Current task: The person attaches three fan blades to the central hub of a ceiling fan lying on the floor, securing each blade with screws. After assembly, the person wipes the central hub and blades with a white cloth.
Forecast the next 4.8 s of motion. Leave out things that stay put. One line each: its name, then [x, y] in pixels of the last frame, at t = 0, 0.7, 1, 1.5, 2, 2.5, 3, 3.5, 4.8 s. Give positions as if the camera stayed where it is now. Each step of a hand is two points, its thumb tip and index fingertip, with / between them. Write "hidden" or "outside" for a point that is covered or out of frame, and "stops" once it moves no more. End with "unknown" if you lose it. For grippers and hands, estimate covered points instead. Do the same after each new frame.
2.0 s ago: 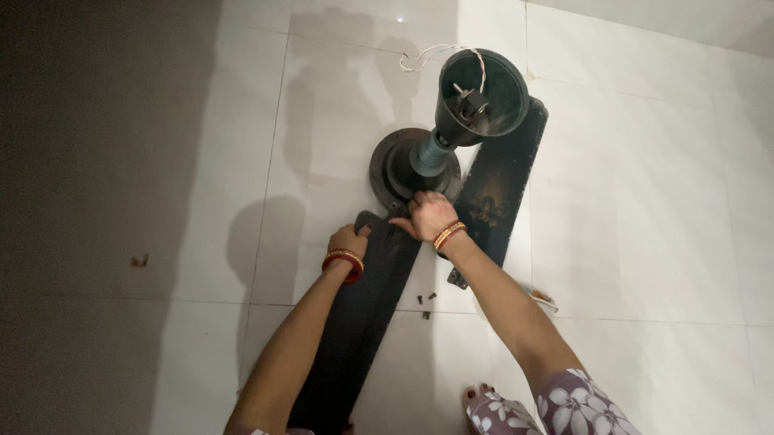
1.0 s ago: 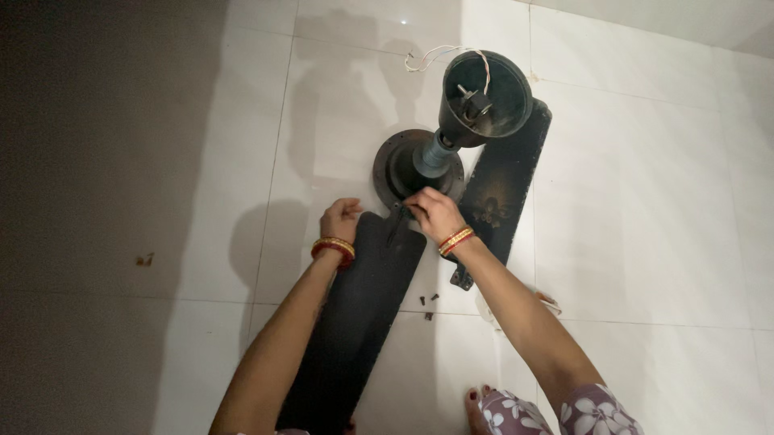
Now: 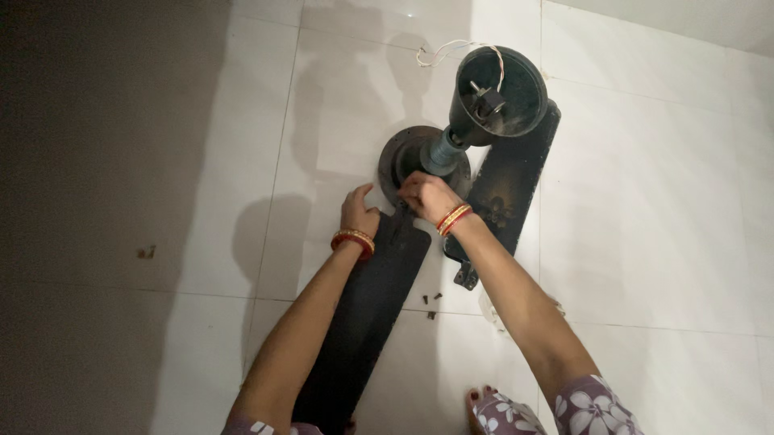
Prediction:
left hand: [373, 207]/[368, 183] [376, 228]/[364, 212] [375, 228]/[364, 212] [375, 228]/[363, 213] [375, 228]/[362, 211] [391, 203]/[387, 197] [396, 197]/[392, 190] [397, 203]/[389, 188] [391, 203]/[393, 185]
right hand: [408, 200]/[400, 193] [410, 202]/[403, 199] [403, 205]/[401, 199] [400, 203]/[402, 198] [393, 194]/[412, 196] [419, 214]/[415, 201] [412, 208]/[416, 204] [406, 217]/[421, 202] [405, 220]/[418, 200]

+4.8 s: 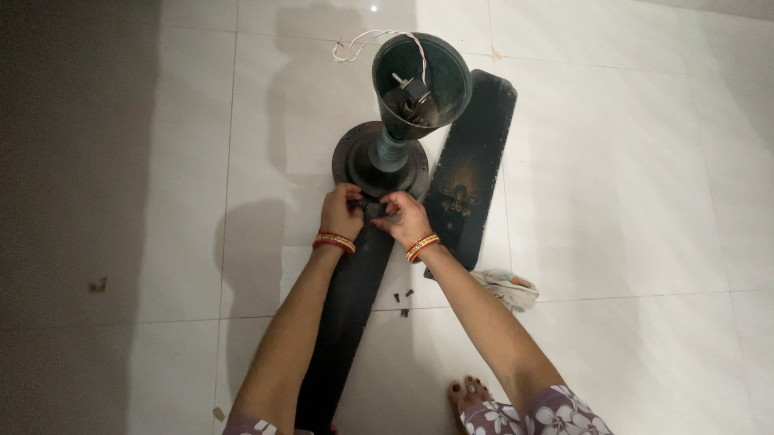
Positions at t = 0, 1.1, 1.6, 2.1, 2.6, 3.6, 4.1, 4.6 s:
ceiling fan hub with downrod and canopy: [389, 144] [389, 144] [392, 145] [401, 145] [399, 149] [405, 142] [407, 133] [396, 134]
black fan blade: [340, 326] [343, 326] [341, 329] [319, 323] [235, 285] [163, 227] [193, 165] [195, 161]
left hand: [357, 208]/[357, 190] [358, 205]/[350, 184] [359, 208]/[350, 189] [359, 211]/[339, 186] [368, 248]/[345, 186] [306, 236]/[333, 163] [292, 205]/[333, 145] [363, 214]/[360, 157]
right hand: [373, 223]/[384, 202] [403, 198]/[406, 188] [414, 161]/[420, 141] [422, 170]/[424, 154] [417, 198]/[422, 179] [413, 199]/[430, 170] [401, 204]/[426, 180] [416, 207]/[421, 188]

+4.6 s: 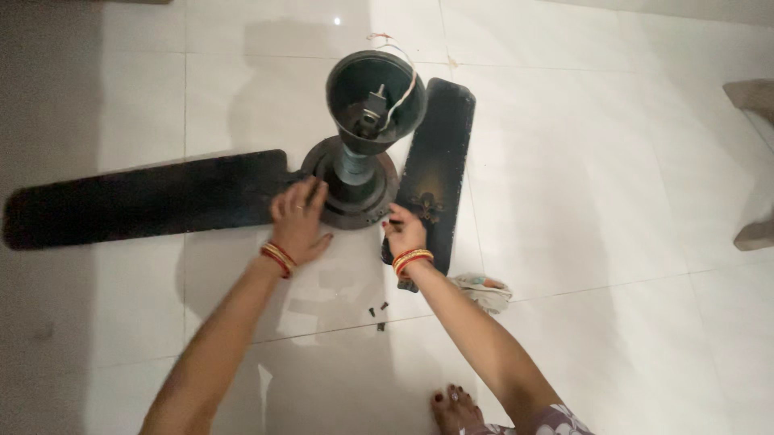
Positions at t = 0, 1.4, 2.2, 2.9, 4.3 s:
black fan blade: [435, 176] [512, 128] [480, 257] [470, 257] [464, 258]
left hand: [331, 239]/[323, 183] [432, 221]/[438, 199] [435, 265]/[451, 256] [370, 244]/[381, 234] [371, 242]/[370, 231]
right hand: [387, 226]/[391, 207] [464, 222]/[473, 204] [454, 242]/[443, 235] [412, 269]/[408, 261] [438, 218]/[439, 213]

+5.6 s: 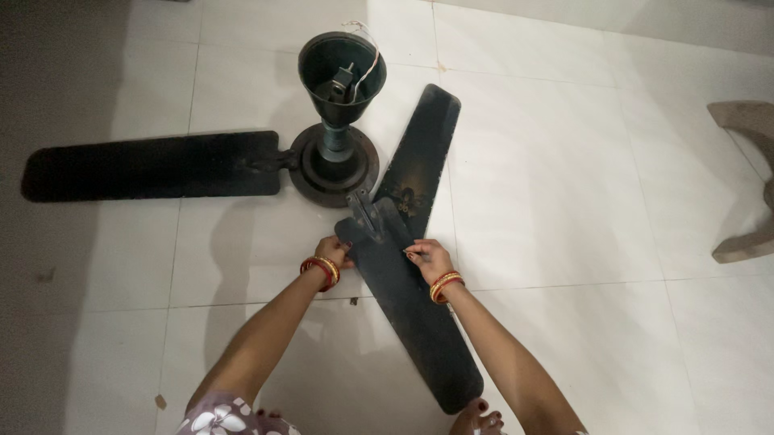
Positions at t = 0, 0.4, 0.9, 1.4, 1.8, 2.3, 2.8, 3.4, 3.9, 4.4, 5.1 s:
left hand: [350, 243]/[351, 244] [353, 224]/[353, 228] [353, 210]/[346, 220] [356, 211]/[349, 219] [353, 215]/[348, 224] [354, 214]/[351, 223] [353, 213]/[349, 221] [351, 212]/[350, 216] [325, 218]/[329, 214] [336, 201]/[336, 195] [341, 228]/[343, 221]
right hand: [411, 255]/[409, 251] [410, 250]/[408, 247] [394, 214]/[392, 206] [374, 197]/[371, 189] [365, 199]/[361, 192] [363, 198]/[360, 193] [359, 200]/[361, 196] [348, 204]/[369, 201] [354, 222]/[352, 218] [354, 206]/[349, 199] [359, 204]/[351, 200]

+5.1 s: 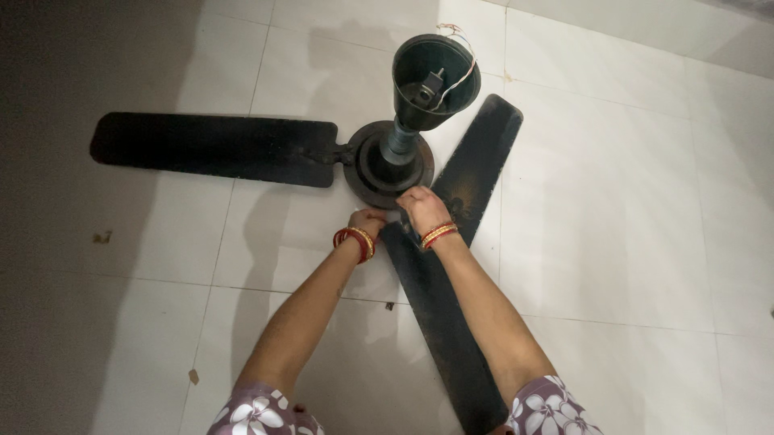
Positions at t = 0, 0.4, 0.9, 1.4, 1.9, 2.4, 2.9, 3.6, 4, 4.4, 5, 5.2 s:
left hand: [382, 224]/[384, 216] [385, 224]/[388, 217] [386, 222]/[389, 217] [374, 202]/[376, 199] [408, 210]/[401, 199] [394, 210]/[398, 202] [399, 207]/[392, 204] [393, 210]/[393, 200] [395, 207]/[393, 198] [394, 205]/[396, 197] [399, 210]/[390, 198] [396, 204]/[392, 199]
right hand: [408, 205]/[400, 200] [407, 206]/[397, 201] [391, 203]/[400, 197] [435, 218]/[439, 212] [420, 206]/[415, 195] [414, 201]/[414, 197] [415, 204]/[412, 195] [410, 202]/[417, 194] [410, 203]/[417, 196] [411, 202]/[414, 196] [414, 203]/[420, 192] [414, 201]/[414, 194]

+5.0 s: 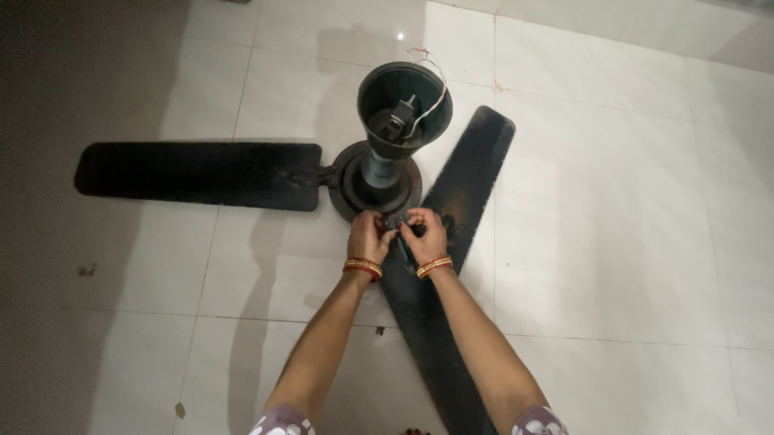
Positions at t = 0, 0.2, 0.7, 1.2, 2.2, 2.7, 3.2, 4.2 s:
small dark screw: [380, 330] [380, 330] [380, 330] [380, 330] [380, 330] hidden hidden [368, 263]
left hand: [389, 231]/[379, 220] [385, 225]/[381, 220] [385, 226]/[383, 221] [383, 222]/[381, 218] [381, 240]/[379, 226] [384, 330]/[399, 323] [384, 332]/[383, 329] [369, 252]/[373, 250]
right hand: [403, 225]/[409, 213] [403, 223]/[403, 215] [400, 221]/[403, 217] [400, 222]/[407, 223] [409, 247]/[404, 235] [415, 265]/[405, 257] [417, 265]/[407, 256] [415, 225]/[411, 217]

